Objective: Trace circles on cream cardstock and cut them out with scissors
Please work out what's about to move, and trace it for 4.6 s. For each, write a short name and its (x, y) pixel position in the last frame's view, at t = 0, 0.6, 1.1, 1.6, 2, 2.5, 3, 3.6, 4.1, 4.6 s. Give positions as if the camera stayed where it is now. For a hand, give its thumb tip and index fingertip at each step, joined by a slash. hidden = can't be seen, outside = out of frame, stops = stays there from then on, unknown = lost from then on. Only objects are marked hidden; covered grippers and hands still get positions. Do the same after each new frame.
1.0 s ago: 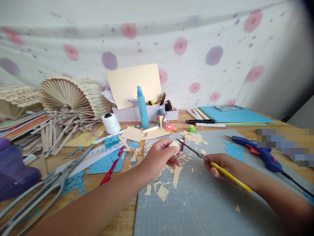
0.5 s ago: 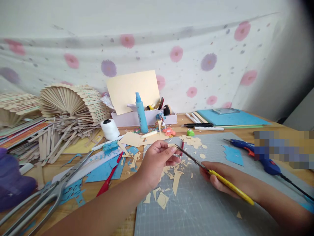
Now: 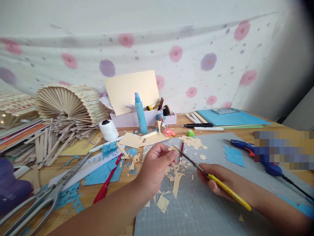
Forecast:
small round cream cardstock piece: (173, 150) (171, 150) (171, 149) (170, 151) (171, 151) (171, 150) (173, 151) (173, 149) (174, 153) (174, 162)
left hand: (178, 151)/(170, 155) (178, 151)/(172, 152) (178, 152)/(173, 151) (176, 152)/(172, 153) (177, 153)/(173, 156) (177, 152)/(173, 157) (177, 156)/(171, 161) (175, 150)/(171, 157) (177, 155)/(172, 157) (176, 165)/(172, 163)
right hand: (201, 184)/(208, 187) (196, 183)/(202, 183) (201, 184)/(205, 185) (201, 184)/(202, 187) (200, 185)/(203, 185) (205, 185)/(206, 187) (203, 187)/(203, 186) (203, 185)/(206, 184) (204, 187)/(208, 186) (210, 188)/(214, 189)

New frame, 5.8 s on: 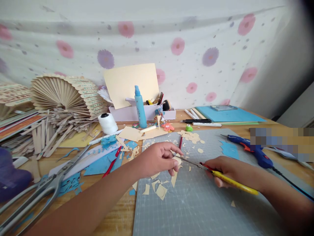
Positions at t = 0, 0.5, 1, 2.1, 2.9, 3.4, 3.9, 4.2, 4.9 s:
yellow and red handled scissors: (214, 172) (211, 171) (214, 169) (204, 169) (207, 179) (207, 181) (207, 182) (207, 182) (208, 171)
small round cream cardstock piece: (177, 160) (178, 158) (177, 159) (164, 149) (168, 163) (171, 167) (169, 167) (170, 169) (167, 158)
left hand: (178, 164)/(183, 157) (181, 160)/(181, 155) (178, 160)/(179, 151) (164, 152)/(166, 145) (166, 162)/(164, 156) (168, 168)/(165, 158) (167, 168)/(163, 157) (167, 170)/(166, 159) (166, 161)/(164, 149)
right hand: (214, 182)/(216, 185) (214, 179)/(212, 184) (215, 180)/(215, 180) (201, 179)/(204, 177) (204, 191)/(208, 188) (209, 195)/(209, 194) (209, 192)/(208, 196) (210, 191)/(208, 197) (205, 183)/(206, 183)

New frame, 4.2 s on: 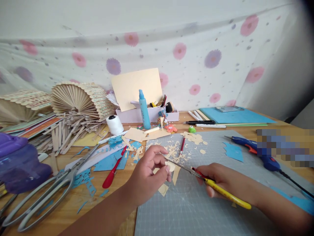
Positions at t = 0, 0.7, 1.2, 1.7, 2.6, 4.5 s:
yellow and red handled scissors: (207, 180) (208, 170) (202, 169) (200, 175) (199, 175) (236, 134)
small round cream cardstock piece: (170, 166) (167, 157) (164, 152) (162, 150) (164, 157) (202, 136)
left hand: (167, 167)/(166, 157) (166, 159)/(165, 148) (163, 151)/(163, 155) (165, 151)/(162, 155) (168, 158)/(163, 161) (200, 142)/(195, 141)
right hand: (209, 189)/(207, 194) (204, 181)/(205, 182) (199, 176)/(199, 178) (197, 184)/(196, 185) (196, 180)/(193, 186) (228, 133)/(219, 139)

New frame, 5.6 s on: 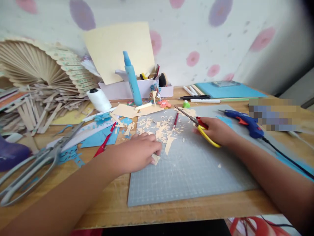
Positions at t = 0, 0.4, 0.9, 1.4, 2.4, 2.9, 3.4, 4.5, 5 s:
yellow and red handled scissors: (200, 127) (199, 127) (189, 140) (188, 146) (187, 147) (187, 147) (191, 147) (188, 153) (191, 153)
cream cardstock square with traced circle: (156, 159) (152, 143) (149, 125) (150, 129) (151, 129) (151, 129) (148, 127) (150, 134) (151, 136)
left hand: (153, 161)/(157, 159) (156, 142)/(158, 147) (146, 128)/(150, 123) (152, 129)/(150, 130) (157, 130)/(156, 135) (156, 130)/(156, 135) (150, 130)/(141, 134) (153, 136)/(145, 140) (154, 140)/(144, 142)
right hand: (192, 130)/(203, 130) (189, 130)/(191, 128) (183, 142)/(190, 141) (181, 150)/(188, 146) (179, 152)/(180, 151) (184, 153)/(181, 154) (190, 155)/(187, 154) (187, 161)/(183, 166) (189, 165)/(174, 158)

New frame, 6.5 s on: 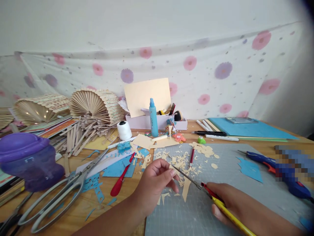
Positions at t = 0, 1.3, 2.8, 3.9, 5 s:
yellow and red handled scissors: (214, 199) hidden (213, 202) (244, 151) (214, 176)
left hand: (176, 170)/(170, 173) (175, 171)/(170, 168) (179, 174)/(174, 177) (205, 139)/(199, 137) (168, 176)/(165, 175)

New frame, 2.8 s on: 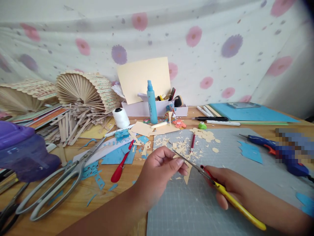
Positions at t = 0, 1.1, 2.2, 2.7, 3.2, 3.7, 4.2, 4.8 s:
yellow and red handled scissors: (216, 185) (250, 134) (215, 159) (212, 171) (211, 176) (211, 184) (212, 183) (216, 187)
angular cream cardstock piece: hidden hidden (166, 161) (175, 149) (170, 141) (173, 154) (175, 155) (173, 162)
left hand: (182, 160)/(176, 163) (207, 124)/(200, 122) (169, 162)/(166, 161) (176, 153)/(169, 154) (170, 148)/(169, 153) (180, 159)/(180, 170) (177, 158)/(177, 170) (177, 164)/(167, 171)
right hand: (219, 196)/(213, 200) (238, 134)/(242, 144) (205, 162)/(216, 162) (202, 176)/(208, 170) (199, 180)/(207, 181) (201, 191)/(207, 192) (211, 194)/(212, 199) (219, 203)/(211, 202)

